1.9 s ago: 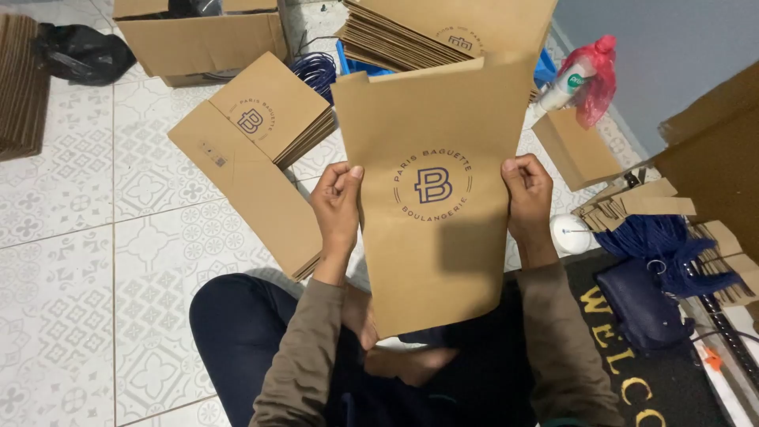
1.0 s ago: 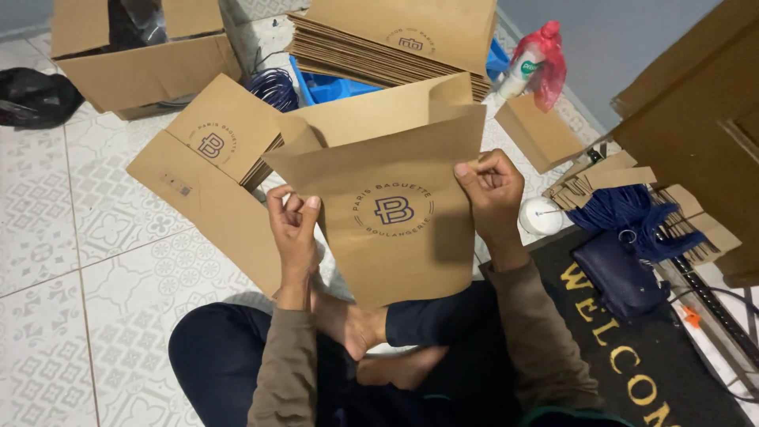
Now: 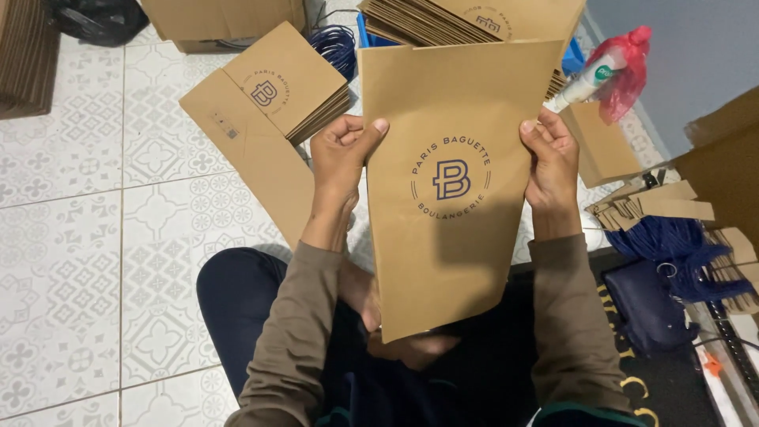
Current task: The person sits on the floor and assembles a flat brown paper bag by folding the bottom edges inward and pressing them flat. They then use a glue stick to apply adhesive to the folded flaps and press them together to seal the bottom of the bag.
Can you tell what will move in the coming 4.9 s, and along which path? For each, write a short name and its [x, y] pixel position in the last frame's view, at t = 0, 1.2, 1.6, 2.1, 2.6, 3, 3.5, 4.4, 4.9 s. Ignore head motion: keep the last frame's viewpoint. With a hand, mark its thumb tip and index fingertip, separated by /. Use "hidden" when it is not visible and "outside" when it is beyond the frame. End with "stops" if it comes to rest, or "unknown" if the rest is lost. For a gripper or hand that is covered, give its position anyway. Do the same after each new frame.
brown Paris Baguette paper bag: [449, 190] [444, 169] [446, 164] [473, 164] [478, 147] [487, 166] [511, 172] [502, 145] [496, 147]
left hand: [385, 121]/[379, 123] [326, 111]/[329, 114] [315, 107]/[318, 111] [379, 143]/[364, 139] [362, 137]/[361, 132] [374, 157]/[369, 156] [390, 166]/[394, 164] [392, 177]/[394, 167] [392, 179]/[395, 171]
right hand: [524, 122]/[532, 109] [567, 133]/[611, 116] [574, 135]/[596, 133] [594, 128]/[608, 135] [594, 147]/[633, 123] [590, 175]/[610, 167] [617, 178]/[637, 184] [580, 166]/[588, 165] [577, 165]/[586, 162]

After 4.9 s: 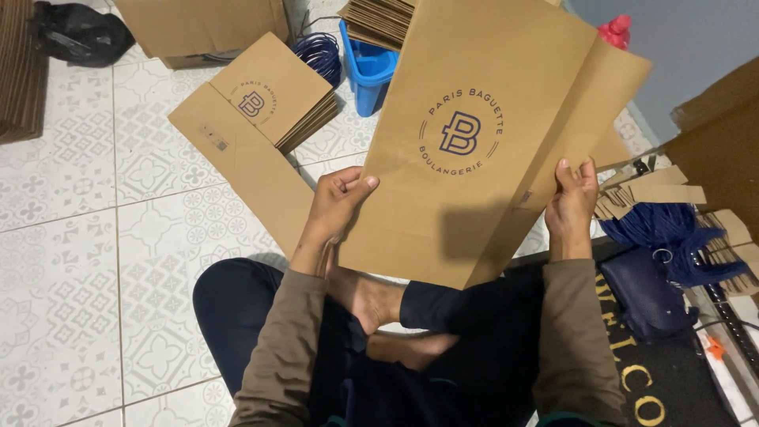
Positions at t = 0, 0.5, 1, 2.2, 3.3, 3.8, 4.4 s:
brown Paris Baguette paper bag: [480, 142] [483, 140] [432, 161] [447, 151] [421, 160] [426, 158] [440, 160]
left hand: [378, 180]/[381, 172] [376, 174]/[388, 166] [390, 161]/[368, 146] [385, 151]/[387, 135] [368, 169]/[367, 157] [382, 164]/[379, 158] [392, 184]/[388, 187]
right hand: [564, 155]/[572, 151] [564, 154]/[573, 149] [538, 149]/[496, 147] [505, 143]/[509, 148] [489, 163]/[485, 155] [495, 158]/[502, 177] [474, 128]/[476, 125]

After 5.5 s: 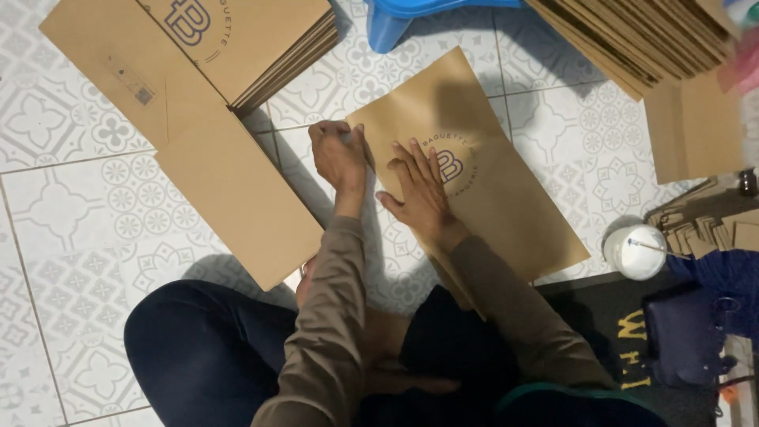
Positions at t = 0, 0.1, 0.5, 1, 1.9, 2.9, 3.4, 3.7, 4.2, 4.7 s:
brown Paris Baguette paper bag: [465, 184] [464, 185] [464, 184] [463, 186] [461, 184] [466, 171] [468, 172] [466, 167] [466, 172] [466, 174]
left hand: [358, 129]/[348, 132] [355, 128]/[347, 130] [353, 134]/[347, 133] [351, 133]/[342, 120] [381, 155]/[374, 133] [395, 152]/[378, 126] [410, 166]/[387, 128] [417, 182]/[385, 129] stops
right hand: [377, 195]/[389, 167] [378, 186]/[389, 173] [377, 181]/[383, 166] [380, 182]/[381, 171] [391, 161]/[384, 134] [441, 231]/[434, 216] [437, 229]/[440, 237] [433, 234]/[427, 225] [449, 247]/[448, 243] [453, 252]/[448, 251]

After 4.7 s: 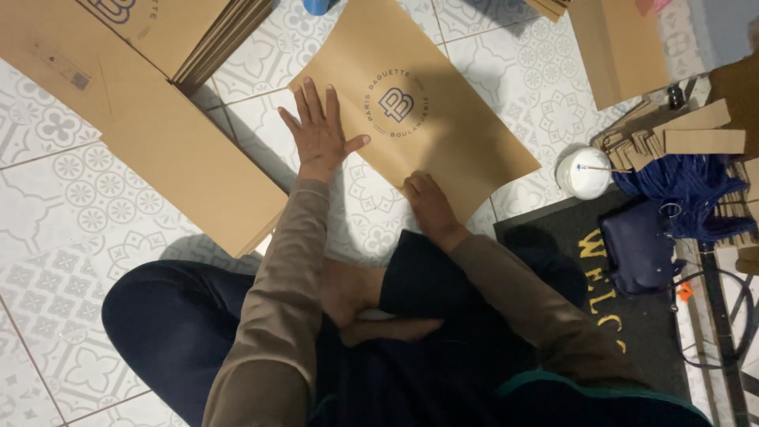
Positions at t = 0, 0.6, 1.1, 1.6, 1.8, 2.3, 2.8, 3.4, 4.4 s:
left hand: [371, 138]/[328, 86] [376, 142]/[327, 83] [371, 146]/[326, 88] [371, 144]/[328, 86] [377, 142]/[329, 81] [387, 142]/[362, 93] [390, 153]/[355, 95] stops
right hand: [412, 197]/[407, 196] [408, 189]/[404, 194] [359, 125]/[347, 110] [447, 218]/[433, 206] [472, 225]/[451, 221] [433, 225]/[440, 214] [362, 100]/[362, 65] [389, 113]/[403, 77] [342, 37]/[364, 1]

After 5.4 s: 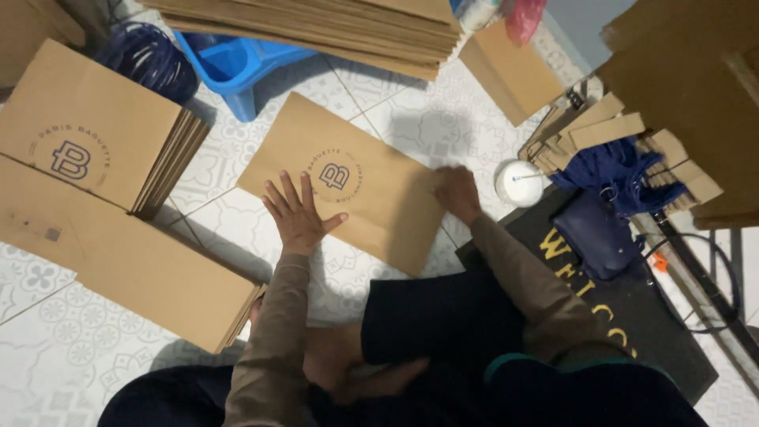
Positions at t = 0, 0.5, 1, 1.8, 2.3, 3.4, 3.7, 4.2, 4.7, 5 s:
brown Paris Baguette paper bag: [347, 184] [348, 183] [354, 187] [282, 323] [273, 322] [290, 281] [277, 265] [279, 259] [278, 250] [267, 264]
left hand: [348, 214]/[305, 177] [345, 214]/[303, 177] [342, 215]/[301, 177] [375, 389]/[346, 319] [345, 378]/[277, 302] [263, 363]/[194, 356] [261, 320]/[228, 289] [287, 358]/[282, 313] [279, 349]/[287, 322] [285, 361]/[292, 333]
right hand: [432, 189]/[436, 176] [439, 168]/[437, 170] [447, 187]/[449, 176] [276, 138]/[305, 163] [385, 161]/[397, 202] [375, 335]/[383, 309] [362, 283]/[333, 243] [347, 357]/[329, 322] [325, 339]/[291, 355] [356, 345]/[353, 351]

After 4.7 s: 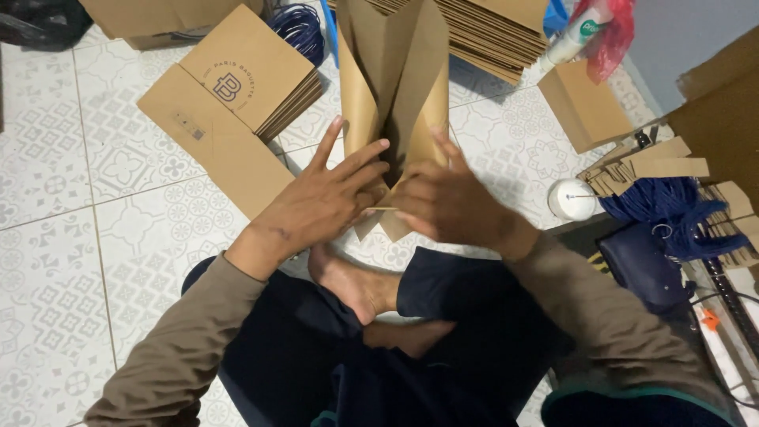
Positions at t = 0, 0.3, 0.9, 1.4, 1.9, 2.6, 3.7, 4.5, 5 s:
brown Paris Baguette paper bag: [393, 122] [388, 121] [399, 121] [392, 118] [420, 152] [458, 157] [432, 154] [417, 148] [425, 143]
left hand: [366, 204]/[378, 187] [371, 210]/[380, 192] [431, 231]/[419, 190] [397, 204]/[395, 170] [356, 144]/[360, 131] [366, 129]/[371, 147] [430, 207]/[401, 196] [391, 232]/[396, 176] [402, 215]/[399, 194]
right hand: [402, 207]/[379, 201] [432, 199]/[430, 201] [418, 192]/[432, 186] [455, 171]/[467, 167] [405, 119]/[390, 76] [436, 69]/[439, 80] [483, 198]/[473, 208] [461, 203]/[454, 184] [434, 215]/[436, 208]

